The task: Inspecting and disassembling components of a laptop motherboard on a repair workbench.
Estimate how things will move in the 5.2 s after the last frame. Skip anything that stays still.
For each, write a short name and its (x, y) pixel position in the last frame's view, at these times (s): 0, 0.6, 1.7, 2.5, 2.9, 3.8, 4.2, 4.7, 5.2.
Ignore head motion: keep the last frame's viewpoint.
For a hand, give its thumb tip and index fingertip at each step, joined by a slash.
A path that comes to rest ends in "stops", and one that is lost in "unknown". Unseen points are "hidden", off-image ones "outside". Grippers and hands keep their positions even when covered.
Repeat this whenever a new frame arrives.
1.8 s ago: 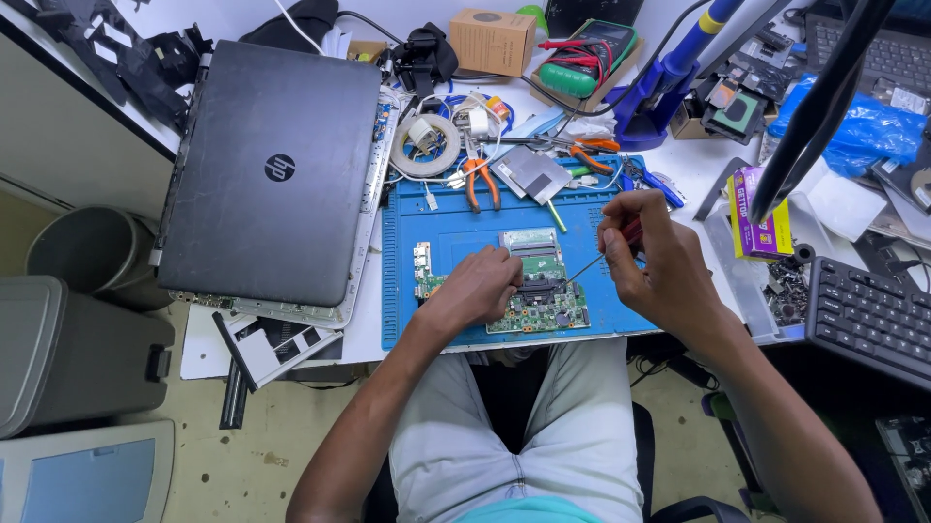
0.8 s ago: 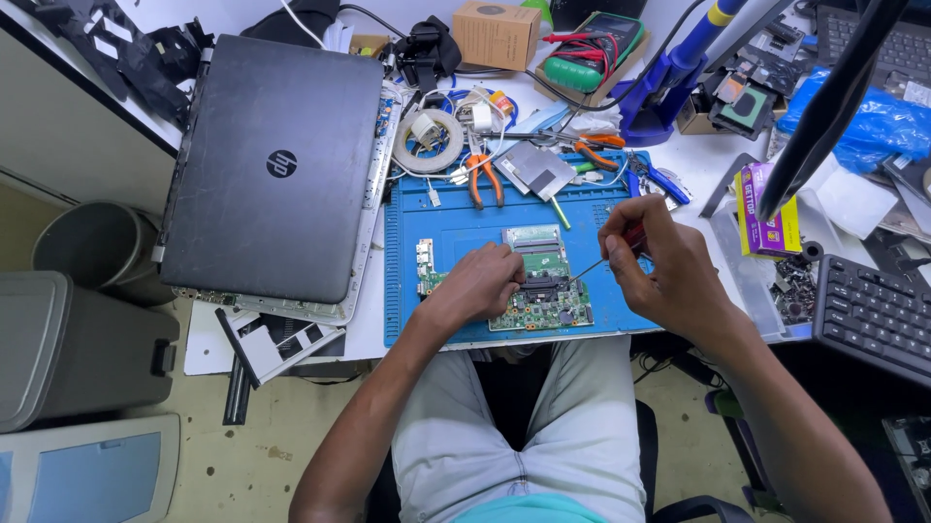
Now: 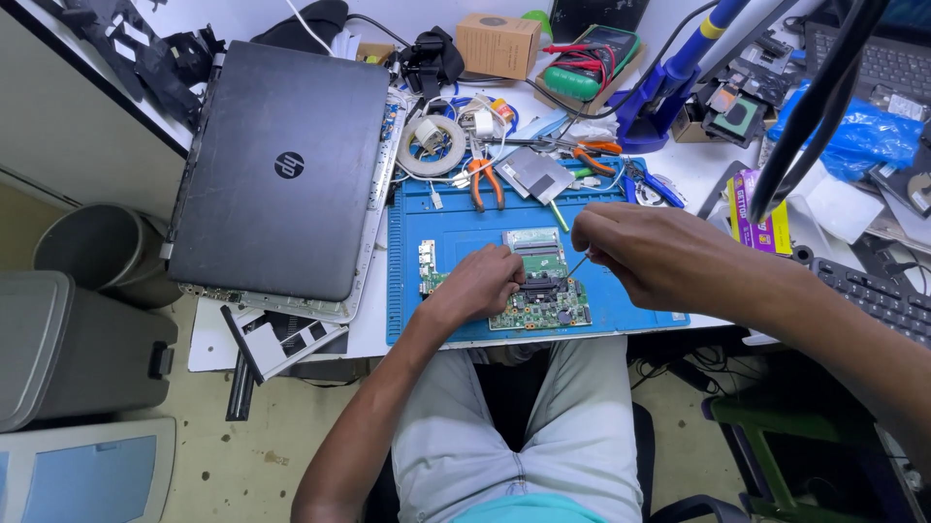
red-handled screwdriver: (585, 257) (564, 267) (590, 263) (602, 250) (632, 248) (656, 262) (634, 267) (621, 269) (619, 258)
black heatsink with copper heat pipe: (531, 285) (531, 285) (531, 285) (531, 285) (530, 279) (329, 190) (321, 203) (330, 209) (321, 231)
left hand: (515, 288)/(516, 286) (518, 289)/(514, 284) (523, 287)/(516, 284) (523, 284)/(516, 282) (509, 273)/(514, 275) (327, 201)/(328, 194) (318, 213)/(318, 204) (332, 214)/(332, 209) (451, 273)/(418, 240)
right hand: (596, 260)/(584, 249) (564, 259)/(570, 252) (583, 256)/(588, 243) (601, 236)/(591, 225) (634, 240)/(644, 233) (663, 275)/(674, 283) (642, 284)/(648, 296) (628, 283)/(633, 287) (556, 333)/(576, 288)

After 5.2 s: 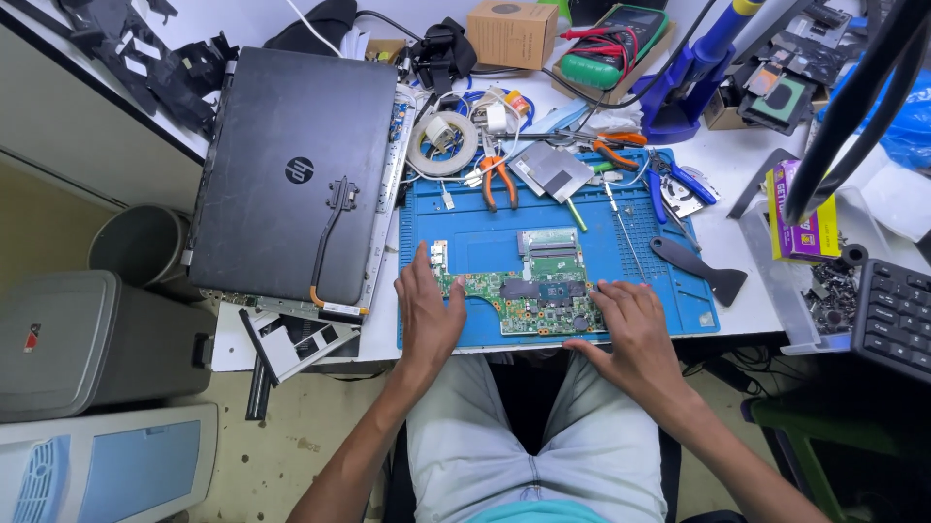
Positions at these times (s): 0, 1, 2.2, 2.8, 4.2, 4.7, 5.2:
green laptop motherboard: (537, 292) (535, 288) (537, 287) (535, 288) (529, 281) (528, 279) (530, 272)
left hand: (456, 281)/(423, 246) (428, 258)/(446, 232) (455, 268)/(456, 247) (450, 267)/(453, 245) (447, 263)/(446, 241) (445, 260)/(443, 240) (460, 269)/(446, 233)
right hand: (568, 342)/(589, 295) (582, 321)/(598, 282) (608, 310)/(611, 283) (612, 311)/(613, 283) (610, 320)/(611, 279) (604, 324)/(608, 270) (607, 317)/(613, 270)

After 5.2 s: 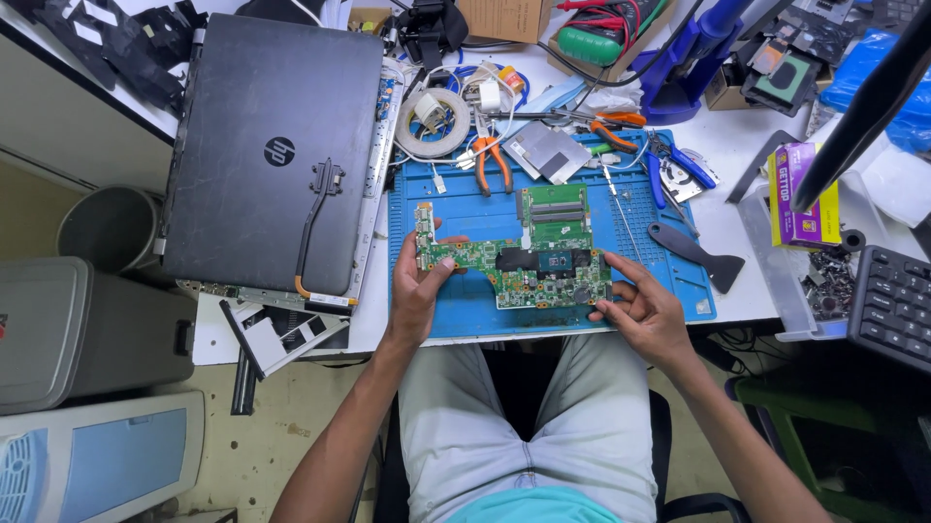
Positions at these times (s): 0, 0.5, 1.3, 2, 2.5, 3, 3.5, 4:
left hand: (453, 257)/(437, 219) (455, 258)/(438, 217) (457, 247)/(450, 219) (459, 272)/(442, 217) (463, 265)/(455, 224) (465, 266)/(460, 235) (471, 267)/(463, 238) (476, 270)/(464, 266)
right hand: (604, 305)/(611, 257) (602, 302)/(617, 252) (608, 289)/(624, 250) (606, 263)/(594, 278) (615, 257)/(599, 245) (619, 263)/(604, 243) (622, 267)/(595, 241) (626, 268)/(599, 239)

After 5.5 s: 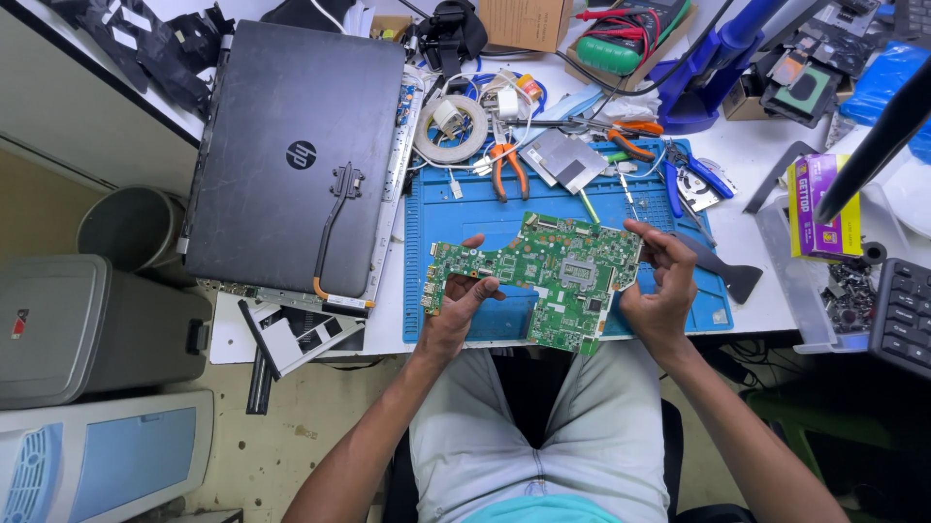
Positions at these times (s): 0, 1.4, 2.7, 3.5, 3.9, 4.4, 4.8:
green laptop motherboard: (550, 272) (551, 273) (538, 268) (540, 271) (541, 271) (559, 270) (550, 293)
left hand: (498, 270)/(485, 269) (492, 274)/(485, 258) (485, 255)/(484, 270) (484, 266)/(485, 271) (488, 267)/(487, 271) (488, 268)/(488, 258) (495, 277)/(493, 252)
right hand: (638, 266)/(651, 237) (627, 258)/(650, 243) (607, 305)/(614, 272) (611, 303)/(614, 270) (615, 301)/(618, 270) (619, 296)/(632, 279) (635, 283)/(628, 286)

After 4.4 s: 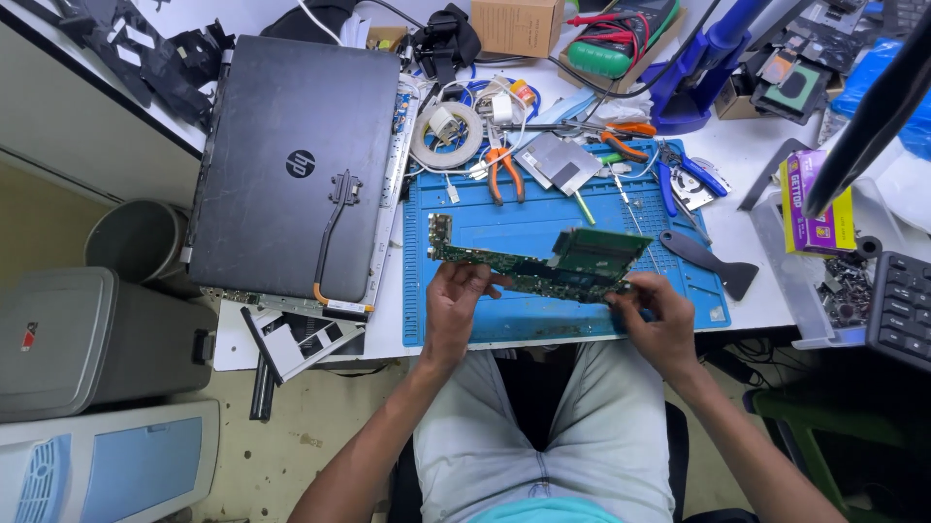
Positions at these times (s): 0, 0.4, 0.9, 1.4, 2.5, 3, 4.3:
green laptop motherboard: (556, 270) (546, 292) (553, 290) stops
left hand: (485, 269)/(485, 260) (491, 277)/(489, 253) (499, 286)/(496, 261) (500, 288)/(498, 263) (526, 314)/(512, 272) (435, 307)/(478, 283) (447, 295)/(462, 275)
right hand: (616, 295)/(628, 278) (631, 281)/(623, 283) (639, 283)/(625, 280) (647, 284)/(628, 279) stops

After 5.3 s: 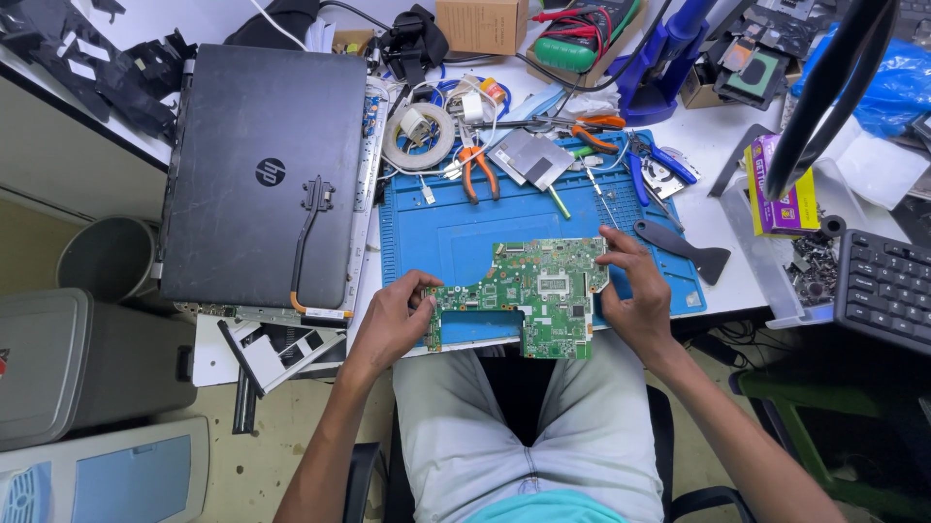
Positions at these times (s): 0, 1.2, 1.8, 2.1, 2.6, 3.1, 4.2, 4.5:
left hand: (430, 301)/(439, 285) (429, 306)/(441, 291) (428, 304)/(442, 289) (428, 303)/(441, 289) (428, 301)/(442, 287) (427, 304)/(441, 291) (472, 309)/(454, 287) (472, 307)/(453, 286)
right hand: (619, 275)/(597, 264) (621, 274)/(603, 267) (621, 276)/(601, 267) (621, 277)/(600, 268) (621, 275)/(601, 267) (615, 278)/(594, 269) (601, 256)/(589, 243) (597, 257)/(583, 246)

